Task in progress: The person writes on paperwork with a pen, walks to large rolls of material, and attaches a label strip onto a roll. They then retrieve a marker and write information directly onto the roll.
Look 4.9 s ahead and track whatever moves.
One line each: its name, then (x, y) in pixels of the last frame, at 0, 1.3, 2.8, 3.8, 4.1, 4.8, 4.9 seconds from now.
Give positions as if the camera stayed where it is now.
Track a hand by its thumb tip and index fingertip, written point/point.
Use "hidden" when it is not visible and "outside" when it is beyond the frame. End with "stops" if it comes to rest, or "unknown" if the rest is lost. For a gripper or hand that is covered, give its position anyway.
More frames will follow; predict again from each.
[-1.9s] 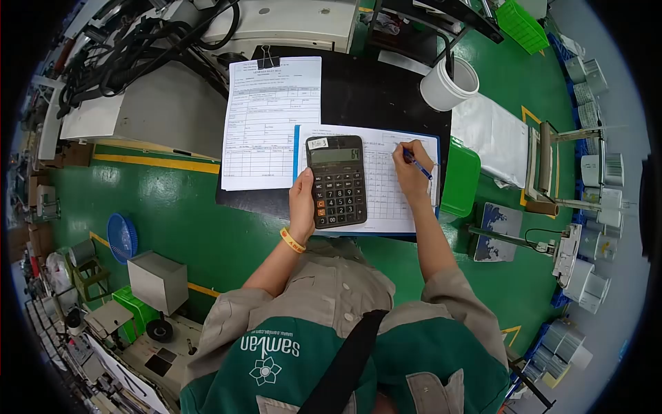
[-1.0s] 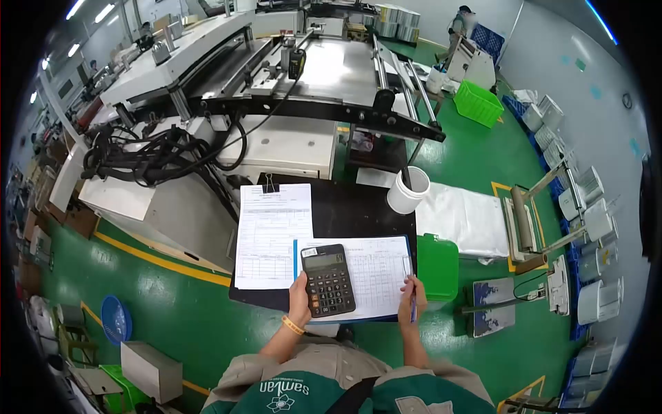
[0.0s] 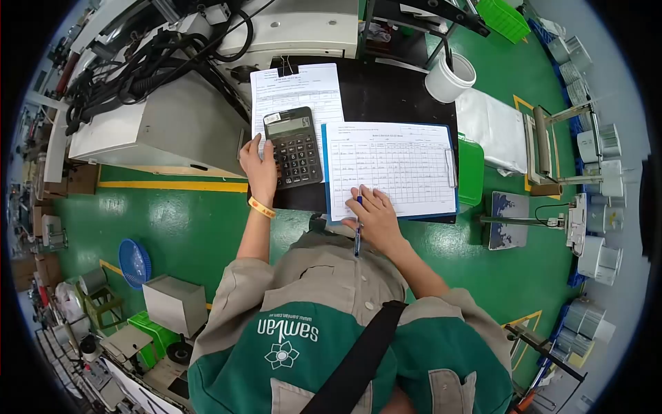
blue ballpoint pen: (358, 226) (464, 189) (393, 211) (400, 176) (389, 174) (393, 179) (392, 181)
left hand: (266, 142)/(255, 136) (343, 187)/(329, 172) (346, 203)/(340, 189) (338, 195)/(338, 192) stops
right hand: (348, 220)/(352, 206) (451, 163)/(448, 161) (388, 202)/(382, 189) (393, 163)/(387, 153) (383, 162)/(378, 153) (386, 168)/(378, 158) (386, 174)/(378, 163)

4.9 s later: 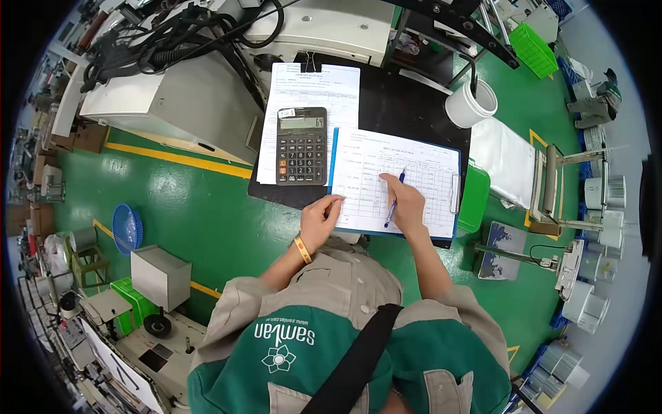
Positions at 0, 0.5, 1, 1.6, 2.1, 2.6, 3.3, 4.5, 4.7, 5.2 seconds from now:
blue ballpoint pen: (395, 198) (440, 199) (453, 171) (450, 170) (451, 172) (451, 171) (457, 199) (369, 221) (369, 220) (382, 213)
filled-in report sheet: (395, 182) (395, 182) (395, 182) (395, 182) (395, 182) (395, 182) (418, 189) (230, 210) (233, 204) (257, 225)
blank report sheet: hidden hidden hidden hidden hidden hidden (364, 166) (364, 166) (392, 198) (402, 194)
left hand: (338, 203)/(340, 198) (339, 202)/(341, 198) (339, 201)/(340, 198) (339, 202)/(340, 198) (339, 202)/(340, 198) (340, 203)/(339, 195) (382, 203)/(378, 195) (230, 274)/(222, 259) (237, 271)/(230, 256) (278, 286)/(267, 267)
right hand: (390, 189)/(384, 177) (432, 170)/(431, 158) (441, 155)/(443, 158) (438, 155)/(441, 158) (439, 156)/(442, 159) (439, 157)/(441, 160) (455, 188)/(461, 182) (368, 229)/(355, 204) (367, 228)/(356, 203) (380, 213)/(369, 204)

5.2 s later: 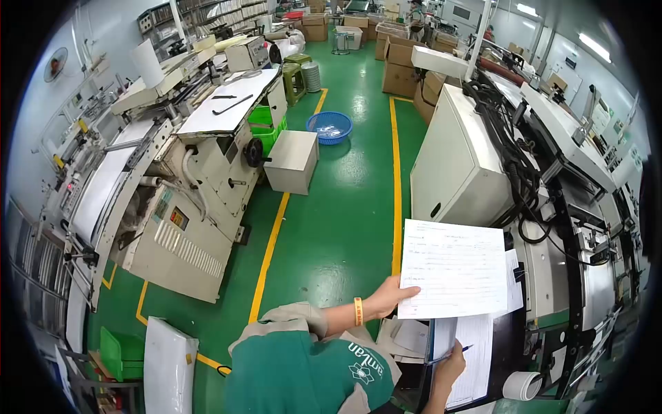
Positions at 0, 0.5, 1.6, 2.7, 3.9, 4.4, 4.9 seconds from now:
black calculator: (480, 287) (480, 287) (480, 287) (482, 289) (460, 297) stops
blue ballpoint pen: (451, 354) outside (459, 385) (458, 386) (481, 356) hidden hidden
filled-in report sheet: (453, 269) (470, 324) (465, 371) stops
blank report sheet: (472, 359) (512, 383) (473, 357) (465, 361) stops
left hand: (419, 290)/(423, 280) (441, 343)/(444, 334) (416, 354)/(420, 350) (476, 306)/(497, 271) (521, 177)/(517, 135) unknown
right hand: (451, 352)/(456, 343) (494, 404)/(482, 411) (461, 374)/(475, 376) (464, 377)/(473, 385) (493, 351)/(492, 347) unknown

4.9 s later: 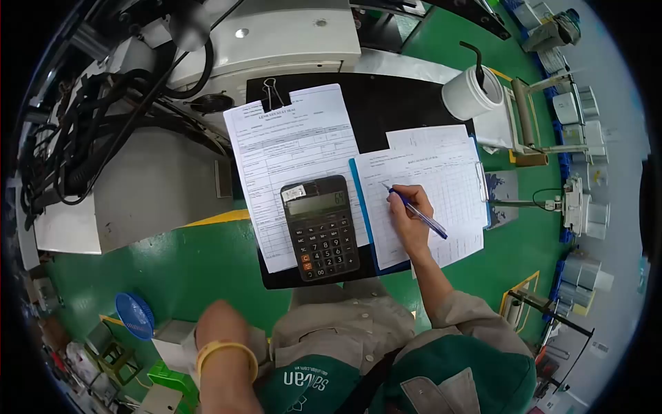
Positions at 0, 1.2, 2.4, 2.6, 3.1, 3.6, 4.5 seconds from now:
black calculator: (321, 228) (421, 110) (416, 115) stops
blue ballpoint pen: hidden (460, 137) (413, 196) (414, 196) (421, 196) (439, 191) (449, 190)

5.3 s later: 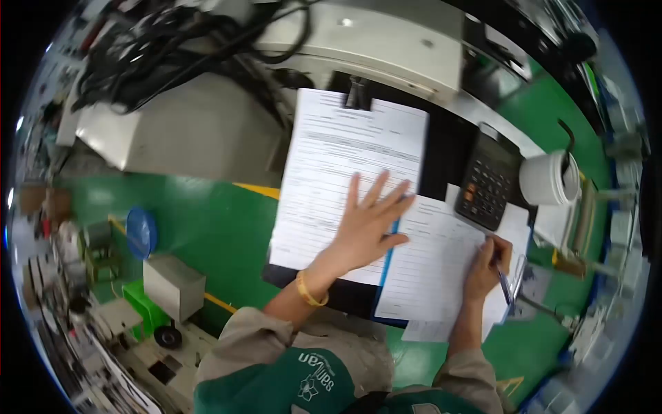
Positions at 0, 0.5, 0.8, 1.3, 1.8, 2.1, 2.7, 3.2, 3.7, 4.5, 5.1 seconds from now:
blue ballpoint pen: (501, 275) (509, 310) (507, 321) (523, 275) (516, 277) (511, 280) (511, 279) (515, 283) (514, 282) (517, 283) (439, 272)
right hand: (491, 242)/(490, 239) (516, 294)/(525, 282) (525, 292)/(527, 282) (514, 250)/(513, 245) (505, 249)/(505, 251) (502, 251)/(503, 254) (502, 251)/(504, 254) (507, 253)/(508, 255) (505, 253)/(507, 255) (510, 255)/(510, 254) (417, 245)/(419, 242)

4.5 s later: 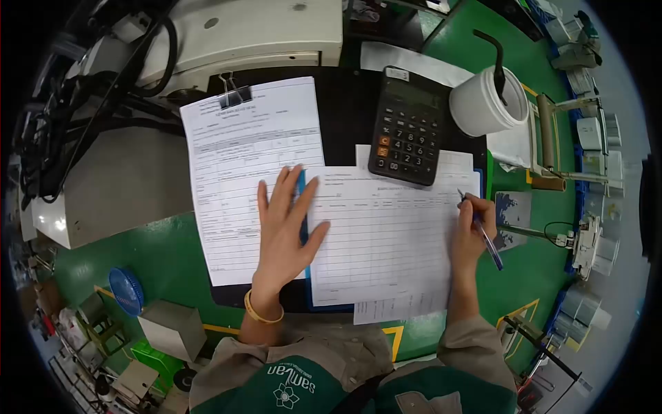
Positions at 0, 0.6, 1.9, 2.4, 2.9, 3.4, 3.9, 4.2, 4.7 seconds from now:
blue ballpoint pen: (481, 231) (374, 249) (349, 264) (351, 263) (354, 263) (355, 263) (356, 264) (356, 262) (372, 258)
left hand: (325, 225)/(316, 184) (314, 225)/(311, 186) stops
right hand: (462, 201)/(463, 200) (339, 226)/(342, 222) (325, 231)/(327, 231) (327, 231)/(329, 230) (329, 231)/(330, 230) (330, 231)/(333, 230) (333, 231)/(335, 230) (332, 231)/(335, 229) (344, 228)/(348, 224)

